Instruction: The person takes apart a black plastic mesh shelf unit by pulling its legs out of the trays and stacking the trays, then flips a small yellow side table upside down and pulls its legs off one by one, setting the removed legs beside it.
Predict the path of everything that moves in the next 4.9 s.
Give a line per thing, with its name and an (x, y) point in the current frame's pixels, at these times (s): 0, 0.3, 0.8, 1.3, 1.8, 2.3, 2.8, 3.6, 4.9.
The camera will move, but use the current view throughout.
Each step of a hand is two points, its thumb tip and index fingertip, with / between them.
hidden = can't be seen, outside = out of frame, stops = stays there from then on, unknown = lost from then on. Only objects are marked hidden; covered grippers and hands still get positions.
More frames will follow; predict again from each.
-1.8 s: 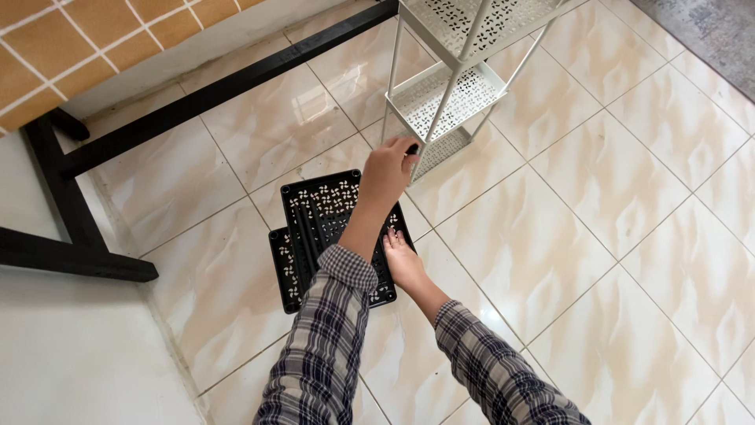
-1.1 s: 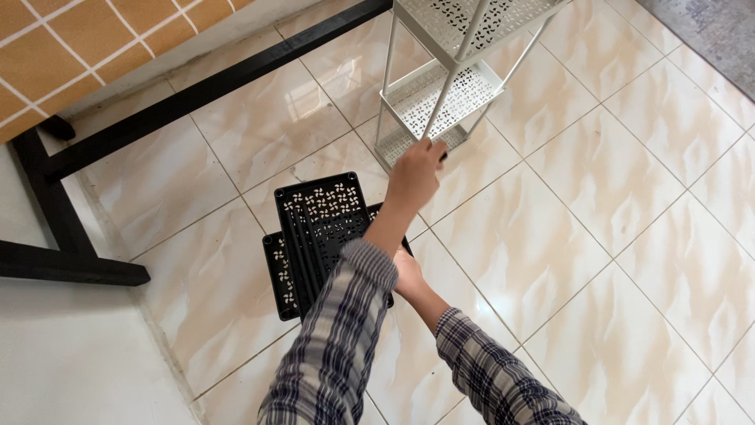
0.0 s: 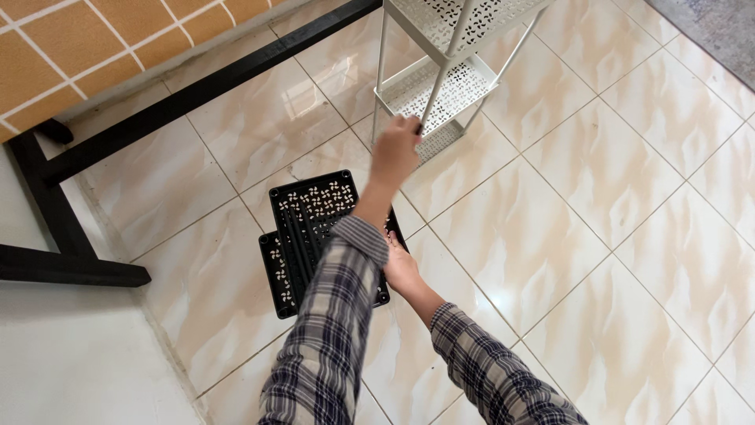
black plastic shelf leg: (405, 156) (381, 165) (398, 164) (406, 161) (403, 184) (395, 165) (394, 165) (330, 199) hidden
black mesh tray with loose legs: (323, 231) (323, 231) (323, 231) (323, 231) (323, 231) (323, 231) (323, 231) (323, 231) (324, 299)
left hand: (415, 141)/(418, 125) (379, 145)/(382, 138) (401, 131)/(401, 164) (415, 120)/(420, 144) (429, 149)/(422, 171) (410, 150)/(405, 160) (412, 155)/(403, 181) (341, 218)/(331, 209) (290, 321)/(281, 307)
right hand: (382, 257)/(378, 227) (386, 258)/(375, 230) (386, 259)/(377, 231) (369, 258)/(367, 242) (384, 257)/(376, 234) (389, 255)/(375, 230) (386, 252)/(375, 229) (387, 259)/(373, 230) (386, 299)/(379, 279)

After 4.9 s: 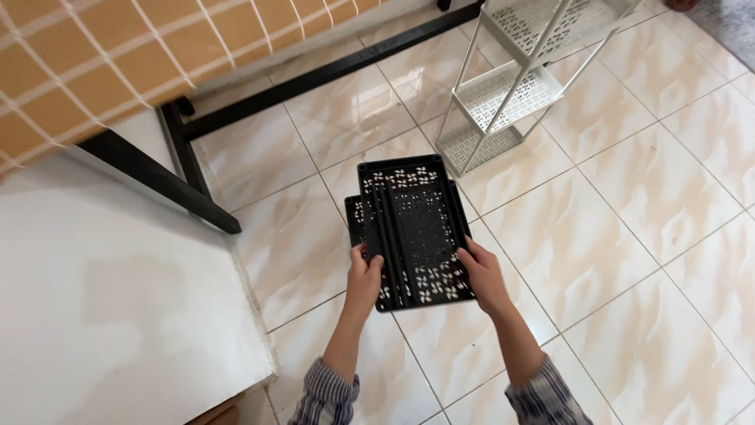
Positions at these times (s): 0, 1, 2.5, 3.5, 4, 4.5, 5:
black mesh tray with loose legs: (416, 233) (623, 242) outside outside outside outside outside
left hand: (378, 255)/(368, 246) (498, 311)/(474, 259) outside outside outside outside outside
right hand: (460, 249)/(453, 235) outside/(717, 233) outside outside outside outside outside

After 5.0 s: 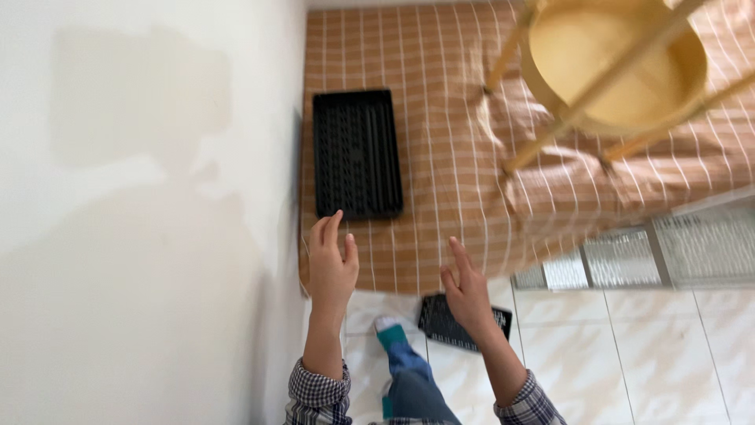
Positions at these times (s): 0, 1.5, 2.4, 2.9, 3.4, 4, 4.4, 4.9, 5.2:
black two-tier mesh shelf unit: (454, 323) (467, 327) (542, 364) (629, 417) (596, 365) (556, 304) (528, 284) stops
left hand: (349, 234)/(340, 212) (438, 318)/(433, 310) (478, 364)/(474, 333) (486, 386)/(493, 340) (476, 298)/(478, 295) (428, 211)/(441, 230) (620, 216)/(679, 167) (624, 195)/(623, 165) (627, 202)/(633, 167)
right hand: (445, 268)/(454, 238) (506, 337)/(512, 326) (641, 396)/(641, 374) outside outside (746, 243)/(729, 264) (683, 213)/(674, 235) (696, 191)/(670, 207) (686, 186)/(668, 212)

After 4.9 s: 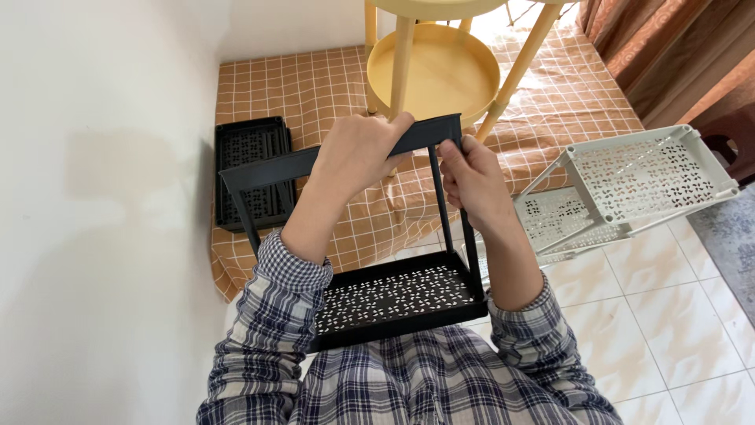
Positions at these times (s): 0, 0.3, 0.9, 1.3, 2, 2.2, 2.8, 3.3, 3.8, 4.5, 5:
black two-tier mesh shelf unit: (366, 234) (366, 235) (372, 246) (381, 237) (380, 235) (384, 239) (407, 238) (438, 217) (456, 247) (459, 257) (457, 255)
left hand: (409, 152)/(397, 128) (415, 158)/(407, 129) (417, 171)/(415, 143) (414, 154)/(414, 129) (405, 159)/(413, 135) (405, 164)/(408, 129) (447, 170)/(449, 148) (364, 158)/(302, 127) (400, 186)/(376, 175) (391, 195)/(387, 179) (406, 185)/(404, 160)
right hand: (446, 140)/(439, 157) (451, 140)/(449, 163) (442, 154)/(449, 184) (444, 150)/(451, 160) (445, 147)/(448, 178) (454, 143)/(449, 177) (461, 175)/(464, 121) (526, 159)/(559, 144) (461, 196)/(478, 164) (416, 206)/(432, 175) (430, 213)/(440, 200)

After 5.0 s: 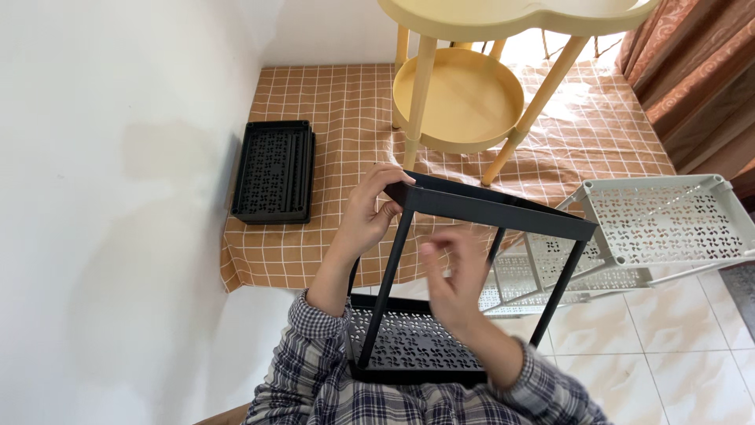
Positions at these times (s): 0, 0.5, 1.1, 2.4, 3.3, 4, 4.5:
black two-tier mesh shelf unit: (451, 281) (450, 281) (455, 285) (451, 288) (429, 285) (429, 282) (424, 273)
left hand: (410, 204)/(410, 179) (415, 216)/(407, 186) (395, 241)/(392, 195) (398, 196)/(395, 206) (404, 242)/(403, 210) (415, 228)/(398, 204) (411, 203)/(392, 174)
right hand: (425, 235)/(438, 223) (427, 236)/(398, 245) (407, 257)/(388, 276) (418, 252)/(402, 278) (442, 237)/(418, 266) (442, 230)/(422, 277) (452, 235)/(418, 282)

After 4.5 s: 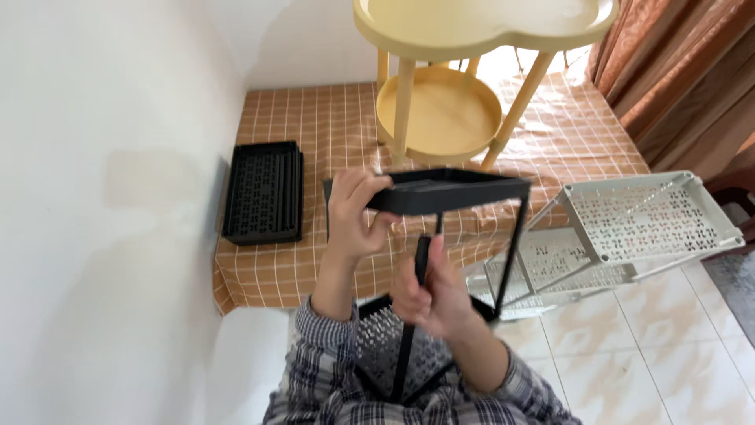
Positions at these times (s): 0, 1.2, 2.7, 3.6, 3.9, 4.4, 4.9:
black two-tier mesh shelf unit: (421, 277) (421, 247) (449, 295) (468, 291) (480, 290) (474, 283) (474, 282)
left hand: (404, 210)/(385, 183) (341, 220)/(362, 212) (445, 258)/(442, 255) (459, 269)/(460, 265) (467, 272)/(466, 261) (447, 213)/(442, 213) (439, 223)/(433, 216)
right hand: (445, 239)/(416, 287) (492, 223)/(484, 190) (450, 251)/(479, 230) (464, 259)/(494, 233) (481, 258)/(505, 228) (457, 214)/(482, 188) (467, 184)/(482, 160)

